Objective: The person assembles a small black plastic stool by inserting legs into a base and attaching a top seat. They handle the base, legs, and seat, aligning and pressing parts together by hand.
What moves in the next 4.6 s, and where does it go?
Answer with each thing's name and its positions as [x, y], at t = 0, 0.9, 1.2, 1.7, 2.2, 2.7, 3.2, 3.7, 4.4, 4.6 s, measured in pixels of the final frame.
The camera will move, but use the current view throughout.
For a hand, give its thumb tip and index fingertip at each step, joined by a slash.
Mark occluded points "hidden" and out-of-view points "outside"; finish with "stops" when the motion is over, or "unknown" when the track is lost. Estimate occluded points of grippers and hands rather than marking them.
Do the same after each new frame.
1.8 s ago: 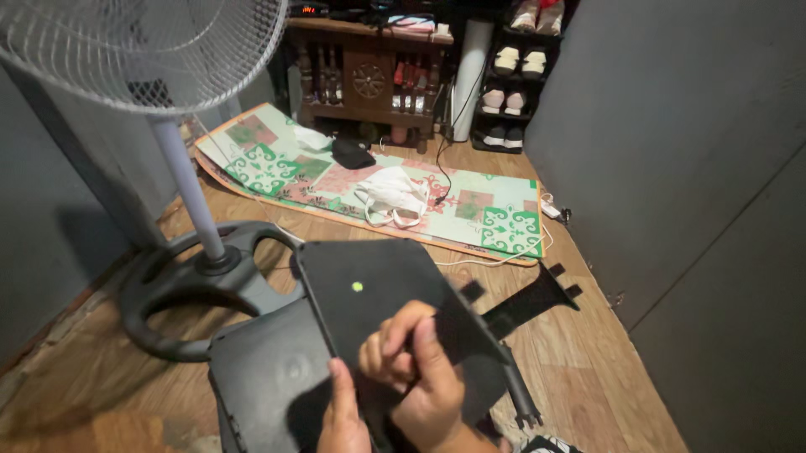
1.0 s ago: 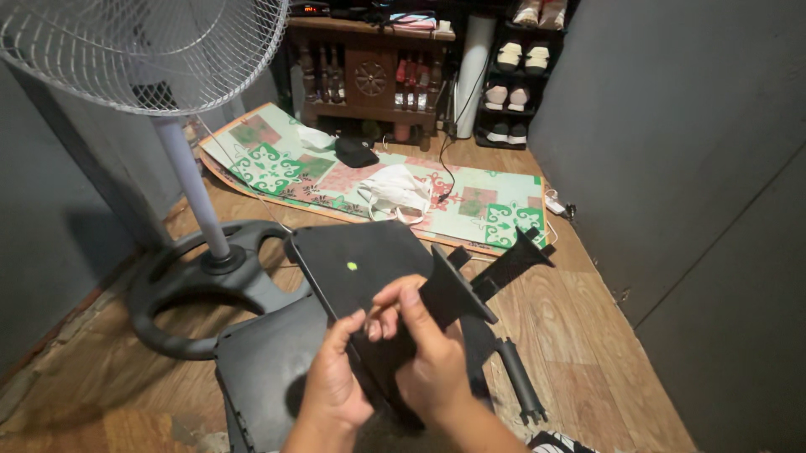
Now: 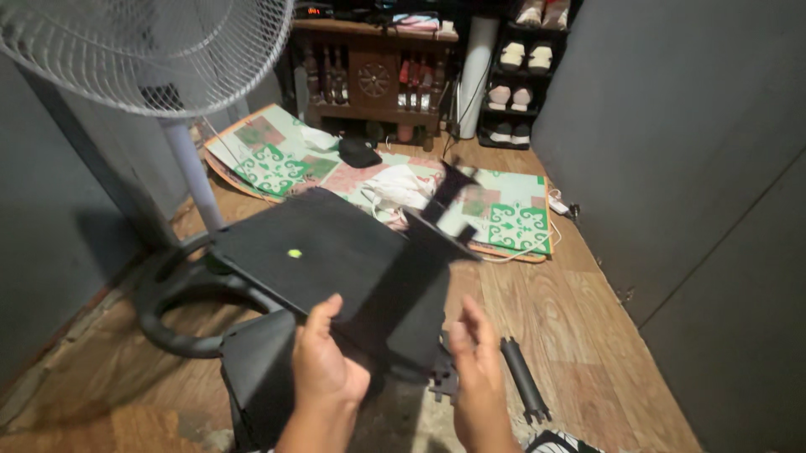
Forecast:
black base panel with green sticker: [334, 277] [384, 313] [333, 309] [321, 319] [329, 321] [341, 324] [335, 327] [336, 319] [335, 305] [343, 299]
black plastic stool leg: [446, 193] [402, 197] [319, 210] [304, 226] [312, 227] [322, 221] [324, 221] [329, 215] [330, 189] [323, 185]
black plastic stool leg: [405, 279] [507, 313] [431, 276] [417, 278] [427, 282] [453, 267] [460, 258] [462, 255] [474, 252] [468, 248]
black plastic stool leg: hidden [482, 392] [482, 392] [478, 373] [463, 333] [436, 309] [402, 326] [405, 316] [415, 315] [390, 332]
left hand: [335, 298]/[338, 294] [338, 346]/[350, 331] [314, 350]/[322, 332] [309, 361]/[322, 343] [324, 360]/[337, 342] [340, 361]/[355, 343] [347, 359]/[372, 347] [342, 346]/[366, 331] [349, 340]/[375, 329] [348, 346]/[376, 345]
right hand: [463, 327]/[464, 301] [520, 304]/[501, 293] [520, 370]/[521, 364] [480, 411]/[479, 408] [500, 368]/[483, 348] [447, 310]/[447, 295] [403, 330]/[406, 307] [398, 323]/[400, 297] [396, 336]/[403, 316] [375, 349]/[387, 314]

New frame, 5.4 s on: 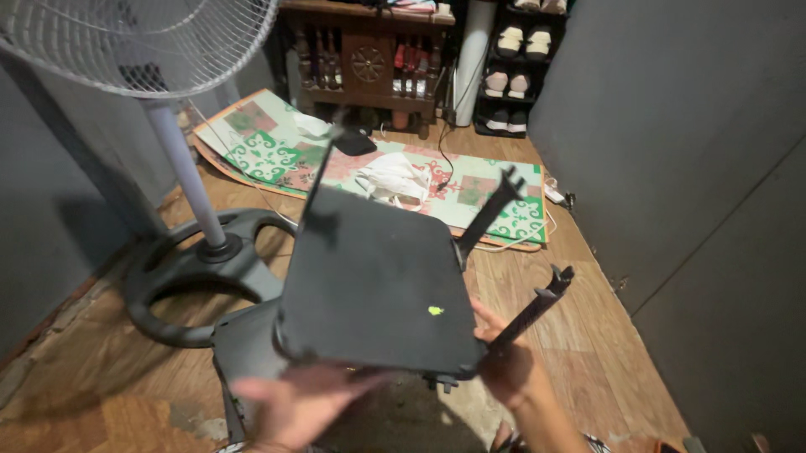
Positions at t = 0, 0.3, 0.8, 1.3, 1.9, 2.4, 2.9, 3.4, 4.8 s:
black base panel with green sticker: [375, 287] [380, 322] [320, 321] [322, 320] [346, 303] [354, 292] [353, 297] [358, 308] [367, 295]
black plastic stool leg: [321, 170] [277, 245] [222, 287] [226, 286] [262, 253] [284, 239] [282, 240] [297, 239] [299, 225]
black plastic stool leg: [489, 214] [439, 214] [356, 218] [359, 216] [372, 204] [399, 199] [398, 205] [406, 221] [421, 206]
black plastic stool leg: [523, 321] [500, 294] [422, 273] [426, 275] [454, 233] [478, 255] [478, 258] [485, 272] [501, 267]
black plastic stool leg: [512, 363] [512, 363] [509, 350] [494, 354] [437, 290] [391, 303] [395, 312] [410, 306] [412, 316]
left hand: [244, 391]/[336, 318] [323, 348]/[338, 340] [293, 361]/[306, 347] [295, 360]/[305, 343] [333, 331]/[350, 314] [338, 320]/[366, 311] [335, 321]/[359, 310] [344, 324]/[371, 314] [350, 318]/[379, 314]
right hand: [479, 332]/[468, 304] [490, 309]/[474, 291] [509, 363]/[509, 355] [499, 379]/[495, 374] [438, 331]/[435, 307] [388, 343]/[386, 316] [389, 357]/[389, 330] [399, 340]/[400, 327] [395, 369]/[387, 344]

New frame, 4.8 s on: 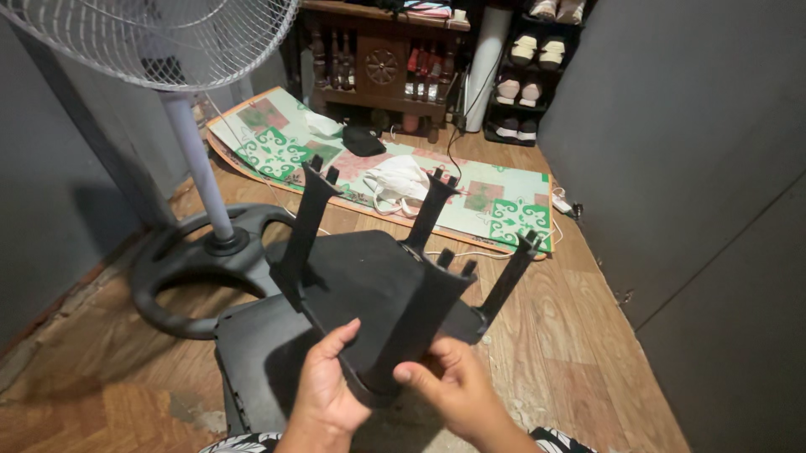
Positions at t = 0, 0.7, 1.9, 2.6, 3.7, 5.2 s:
black base panel with green sticker: [371, 299] [365, 296] [360, 278] [357, 272] [366, 303] [418, 323]
black plastic stool leg: [306, 226] [274, 238] [258, 232] [272, 235] [304, 256] [381, 304]
black plastic stool leg: [429, 211] [395, 206] [385, 197] [391, 198] [421, 238] [490, 297]
black plastic stool leg: [509, 277] [478, 247] [446, 230] [443, 241] [469, 297] [512, 380]
black plastic stool leg: [418, 325] [390, 310] [324, 284] [319, 299] [342, 332] [393, 391]
bunch of black plastic legs: [438, 348] [438, 348] [438, 348] [427, 315] [506, 343] [526, 354]
left hand: [353, 322]/[383, 319] [341, 320]/[364, 316] [335, 329]/[333, 317] [332, 345]/[329, 325] [347, 384]/[346, 360] [393, 393]/[385, 346]
right hand: [398, 376]/[390, 351] [388, 379]/[405, 352] [447, 356]/[450, 339] [426, 376]/[434, 351] [478, 393]/[486, 383] [517, 366]/[519, 367]

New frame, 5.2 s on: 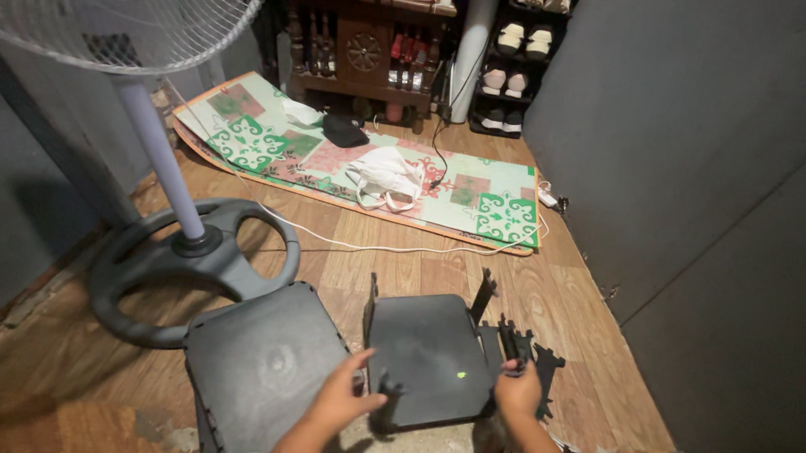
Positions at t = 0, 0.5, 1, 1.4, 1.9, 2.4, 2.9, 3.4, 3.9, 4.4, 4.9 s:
black base panel with green sticker: [424, 356] [446, 385] stops
black square seat panel: [268, 367] [268, 367] [274, 367] [281, 346] [293, 313] [374, 297] [423, 284] [448, 280] [434, 271] [408, 273] [426, 306]
left hand: [383, 399]/[374, 349] [251, 393]/[215, 388] [240, 388]/[244, 380] [265, 370]/[260, 380] [275, 326]/[268, 319] [298, 306]/[301, 286] [333, 308]/[337, 285] [363, 312]/[365, 285] [344, 305]/[345, 278] [358, 318]/[351, 300] [250, 344]/[316, 299]
right hand: [508, 364]/[510, 365] [492, 368]/[497, 367] [477, 377]/[489, 369] [476, 377]/[490, 371] [470, 375]/[483, 367] [494, 335]/[490, 310] [503, 307]/[491, 298] [524, 312]/[511, 300] [511, 295]/[497, 283] [484, 328]/[474, 309] [530, 287]/[514, 278]

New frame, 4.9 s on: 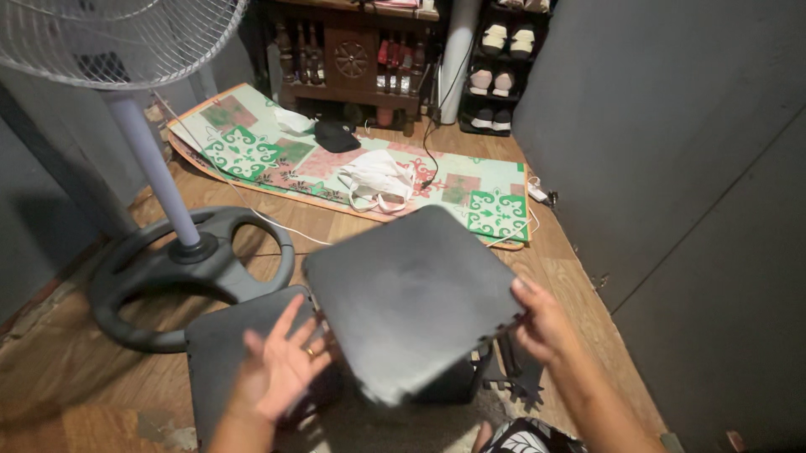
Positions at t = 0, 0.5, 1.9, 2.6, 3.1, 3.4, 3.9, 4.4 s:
black base panel with green sticker: [441, 384] [441, 384] [441, 384] [441, 384] [429, 360] [435, 363] [439, 358] [446, 358]
black plastic stool leg: [482, 367] [482, 367] hidden hidden [521, 316] [525, 316] stops
black square seat panel: [413, 299] [408, 261] [427, 297] [432, 290] [436, 267] [438, 267] [442, 264] [445, 263]
left hand: [244, 339]/[308, 296] [332, 289]/[345, 283] [363, 316]/[359, 313] [397, 368]/[389, 339] [427, 309]/[427, 302] [433, 303]/[433, 301] [436, 292]/[435, 287] [434, 285]/[433, 281]
right hand: [515, 280]/[500, 272] [502, 288]/[488, 281] [500, 326]/[493, 312] [446, 364]/[431, 303] [449, 288]/[439, 261] [463, 285]/[445, 260] [472, 281]/[451, 255] [454, 282]/[443, 253]

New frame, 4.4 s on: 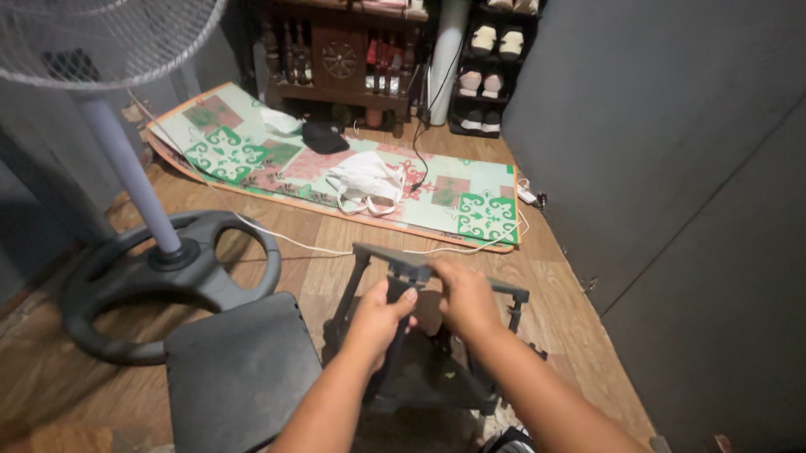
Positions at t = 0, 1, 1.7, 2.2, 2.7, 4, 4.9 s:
black base panel with green sticker: [426, 371] [396, 370] [408, 377] stops
black plastic stool leg: [445, 331] hidden [447, 298] stops
black plastic stool leg: [514, 320] [463, 319] [480, 313] [521, 359] [489, 372] [472, 380] [472, 383]
black plastic stool leg: [394, 333] [324, 366] hidden hidden hidden [351, 421] [351, 421]
black square seat panel: [428, 268] [395, 271] [401, 264] [384, 284] [383, 291] [357, 279] [367, 300]
left hand: [417, 291]/[417, 286] [352, 296]/[316, 265] [405, 287]/[423, 265] [389, 319]/[415, 295] [391, 331]/[412, 310] [324, 323]/[352, 282] [361, 349]/[387, 320]
right hand: [437, 287]/[426, 257] [447, 310]/[454, 312] [464, 316]/[468, 314] [519, 340]/[519, 339] [485, 356]/[491, 358] [461, 381]/[477, 376] [455, 387]/[470, 376]

